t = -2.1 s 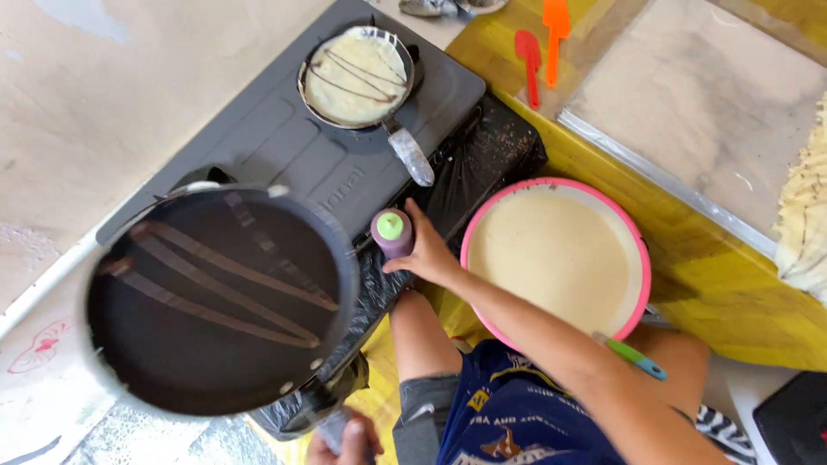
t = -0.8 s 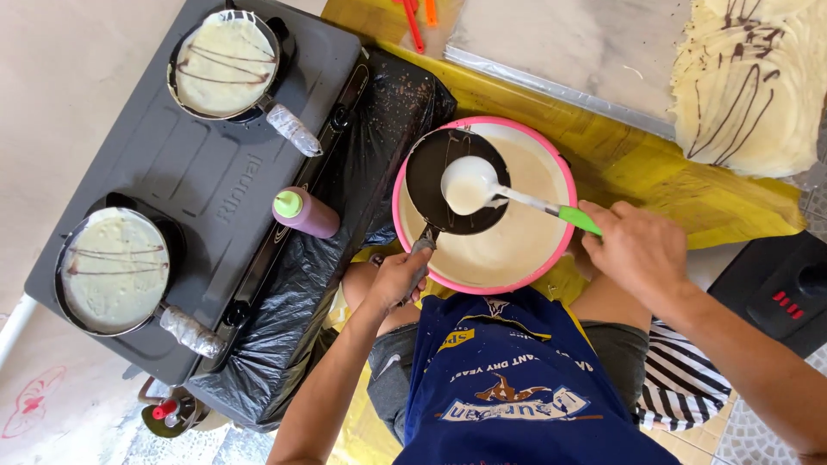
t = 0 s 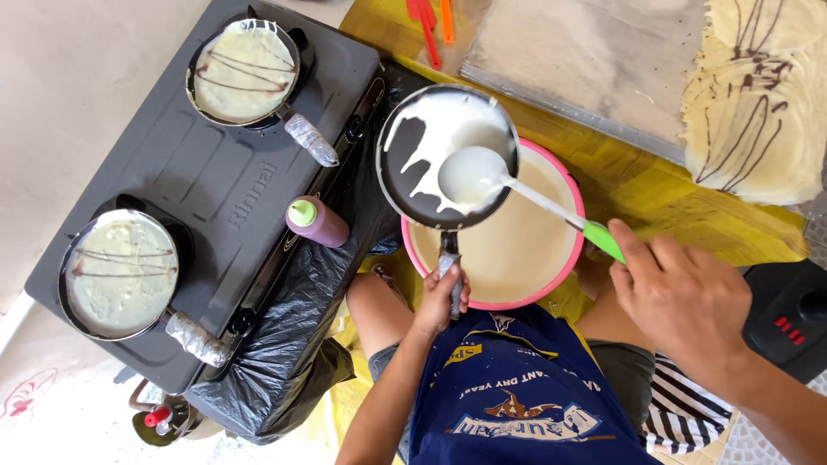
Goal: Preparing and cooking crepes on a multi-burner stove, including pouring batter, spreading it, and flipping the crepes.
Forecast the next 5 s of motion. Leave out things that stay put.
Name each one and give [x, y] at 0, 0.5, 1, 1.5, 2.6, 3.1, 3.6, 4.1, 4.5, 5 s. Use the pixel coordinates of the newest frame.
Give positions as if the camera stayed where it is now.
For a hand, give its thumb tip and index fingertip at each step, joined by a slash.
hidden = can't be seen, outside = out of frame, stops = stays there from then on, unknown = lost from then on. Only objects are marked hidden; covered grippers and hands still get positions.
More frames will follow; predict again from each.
small black crepe pan with wrapped handle: [447, 158] [520, 226] [536, 209] [561, 211] [490, 200] [495, 208] [494, 199] [464, 213] [259, 62] [242, 74]
small black crepe pan with wrapped handle: [243, 72] [243, 72] [243, 72] [243, 72] [243, 72] [243, 72] [243, 72] [246, 73] outside [651, 38]
ladle with green and blue handle: [553, 209] [564, 223] [602, 218] [612, 223] [630, 227] [570, 274] [559, 279] [565, 282] stops
left hand: [458, 267]/[463, 280] [481, 263]/[475, 289] [498, 312]/[495, 324] [506, 315]/[500, 329] [444, 287]/[421, 302] [427, 276]/[409, 283] [431, 272]/[413, 284] [467, 294]/[465, 311] [325, 133]/[342, 149] [273, 137]/[308, 141]
right hand: [621, 254]/[613, 226] [604, 260]/[609, 231] [655, 271]/[653, 236] [669, 276]/[669, 240] [663, 274]/[676, 253] [587, 300]/[592, 299] [549, 278]/[563, 288] [296, 115]/[297, 149] [440, 50]/[407, 55] [707, 155]/[661, 142]

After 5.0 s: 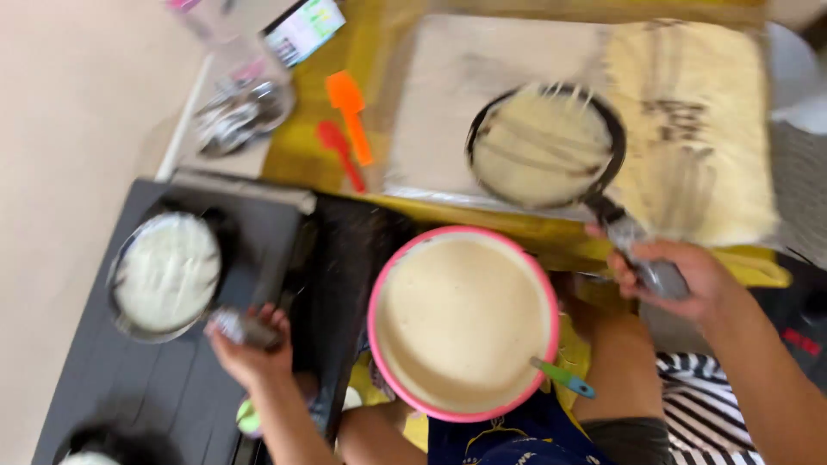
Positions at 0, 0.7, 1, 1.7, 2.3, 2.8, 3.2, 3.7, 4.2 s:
small black crepe pan with wrapped handle: [545, 146] [697, 34] [575, 46] outside [446, 383] [413, 381] outside [358, 384] [410, 338]
purple squeeze bottle with green cap: [265, 411] [265, 411] [265, 411] [265, 396] [484, 351] [531, 378] [294, 383] stops
ladle with green and blue handle: [553, 372] [553, 372] [553, 372] [553, 372] [553, 372] [553, 372] [553, 372] [557, 355] [563, 317]
left hand: [211, 327]/[250, 312] [379, 400]/[415, 391] [453, 374]/[456, 357] outside outside outside outside outside [407, 426]/[386, 448]
right hand: [638, 254]/[593, 233] [746, 143]/[767, 90] [612, 172]/[624, 157] [265, 427]/[269, 367] [486, 385]/[476, 324] [488, 388]/[518, 346] [291, 419]/[282, 368] [573, 356]/[576, 354] [617, 318]/[611, 319]

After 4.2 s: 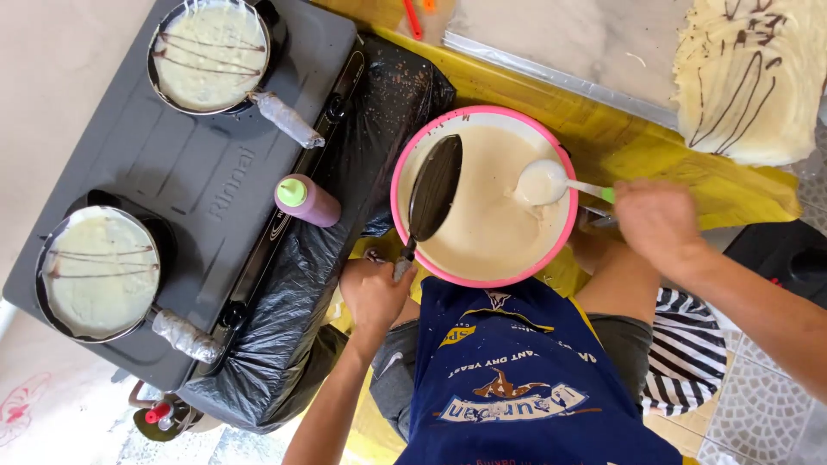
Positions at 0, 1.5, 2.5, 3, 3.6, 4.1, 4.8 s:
small black crepe pan with wrapped handle: [435, 187] [486, 159] [508, 189] [494, 191] [484, 195] [474, 200] [383, 129]
small black crepe pan with wrapped handle: [99, 274] [99, 274] [99, 274] [99, 274] [99, 274] [99, 274] [65, 199]
ladle with green and blue handle: [589, 190] [535, 194] [590, 187] [567, 241] [555, 259] [563, 263] [563, 263]
left hand: [414, 268]/[388, 285] [459, 240]/[470, 265] [465, 288]/[465, 301] [430, 272]/[404, 285] [427, 278]/[423, 277] [387, 318]/[368, 305] [333, 271]/[342, 265]
right hand: [638, 203]/[631, 205] [585, 231]/[585, 199] [630, 232]/[643, 204] [604, 264]/[593, 246] [566, 274]/[560, 261] [344, 309]/[343, 295] [219, 302]/[197, 300]

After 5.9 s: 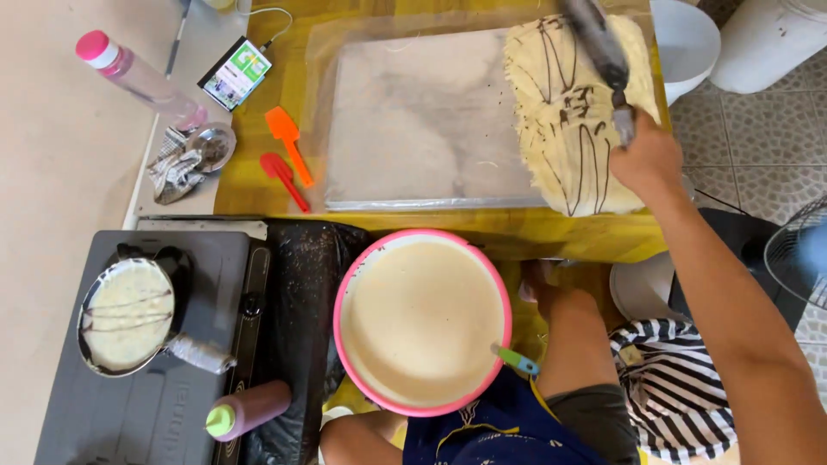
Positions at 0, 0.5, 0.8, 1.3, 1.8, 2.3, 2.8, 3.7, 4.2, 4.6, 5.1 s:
small black crepe pan with wrapped handle: [594, 39] [564, 36] [346, 202] outside [366, 393] [411, 378] [374, 381] outside [354, 366] [374, 344] [378, 331]
purple squeeze bottle with green cap: [248, 409] [248, 409] [248, 409] [249, 410] [446, 406] [495, 378] [449, 379] [312, 401] [256, 410] stops
ladle with green and blue handle: [509, 357] [509, 357] [509, 357] [509, 357] [509, 357] [509, 357] [509, 357] [509, 357] [506, 330] [506, 316] [438, 357]
right hand: [619, 153]/[631, 115] [620, 117]/[627, 69] [448, 278]/[440, 310] [266, 444]/[254, 377] [424, 443]/[418, 384] [467, 395]/[477, 358] [421, 405]/[430, 360] [269, 435]/[251, 384] [531, 318]/[541, 323] [567, 296]/[566, 292] [515, 345]/[499, 320]

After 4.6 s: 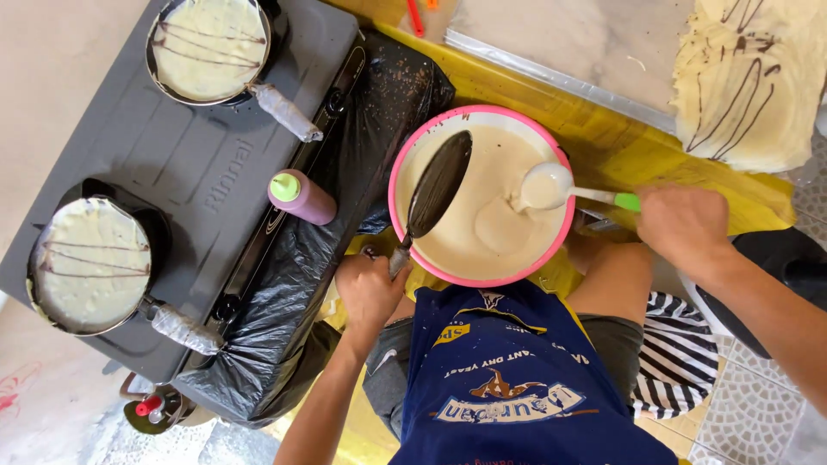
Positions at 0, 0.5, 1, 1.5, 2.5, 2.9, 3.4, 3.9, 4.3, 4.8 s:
small black crepe pan with wrapped handle: [209, 48] [209, 48] [209, 48] [209, 48] [209, 48] [209, 48] [209, 48] [209, 48] outside [575, 3]
small black crepe pan with wrapped handle: [439, 183] [455, 169] [440, 166] [495, 150] [479, 171] [497, 178] [470, 186] [450, 184] [436, 159] [214, 40]
ladle with green and blue handle: [598, 196] [535, 194] [535, 153] [537, 187] [596, 189] [560, 238] [552, 260] stops
left hand: [414, 263]/[383, 282] [426, 237]/[419, 258] [426, 260]/[435, 272] [461, 223]/[467, 249] [441, 254]/[427, 269] [419, 256]/[395, 248] [412, 255]/[406, 261] [419, 250]/[409, 250] [432, 242]/[435, 258] [274, 102]/[289, 113]
right hand: [652, 209]/[646, 208] [593, 226]/[588, 198] [587, 196]/[591, 161] [591, 230]/[593, 198] [637, 234]/[642, 214] [587, 259]/[589, 249] [564, 266]/[563, 263] [367, 124]/[375, 108] [294, 53]/[287, 75] [643, 130]/[604, 124]

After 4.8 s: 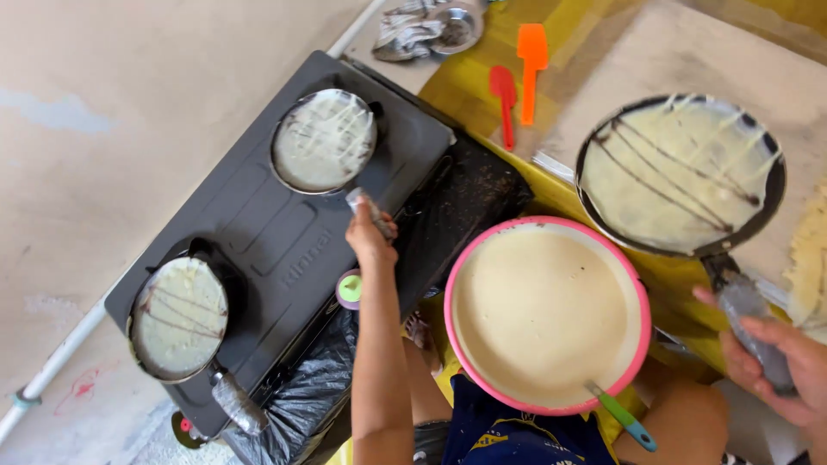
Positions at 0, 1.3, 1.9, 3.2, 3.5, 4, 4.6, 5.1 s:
small black crepe pan with wrapped handle: [680, 176] [820, 97] [222, 360] [422, 313] [227, 357] [462, 329] [500, 303] [518, 296]
purple squeeze bottle with green cap: [350, 289] [350, 289] [358, 287] [568, 304] [387, 280] [374, 278] stops
ladle with green and blue handle: [615, 409] [615, 409] [615, 409] [615, 409] [615, 409] [604, 398] [681, 390] [616, 385]
left hand: [361, 200]/[372, 209] [535, 365]/[539, 352] outside/[317, 464] [422, 450]/[423, 458] outside [439, 439]/[432, 460] [454, 372]/[424, 380] [473, 360]/[466, 391]
right hand: [744, 324]/[696, 296] [780, 265]/[805, 266] [344, 321]/[372, 262] [527, 314]/[575, 269] [371, 304]/[398, 257] [607, 382]/[628, 393] [759, 428]/[743, 397] [685, 418]/[676, 386]

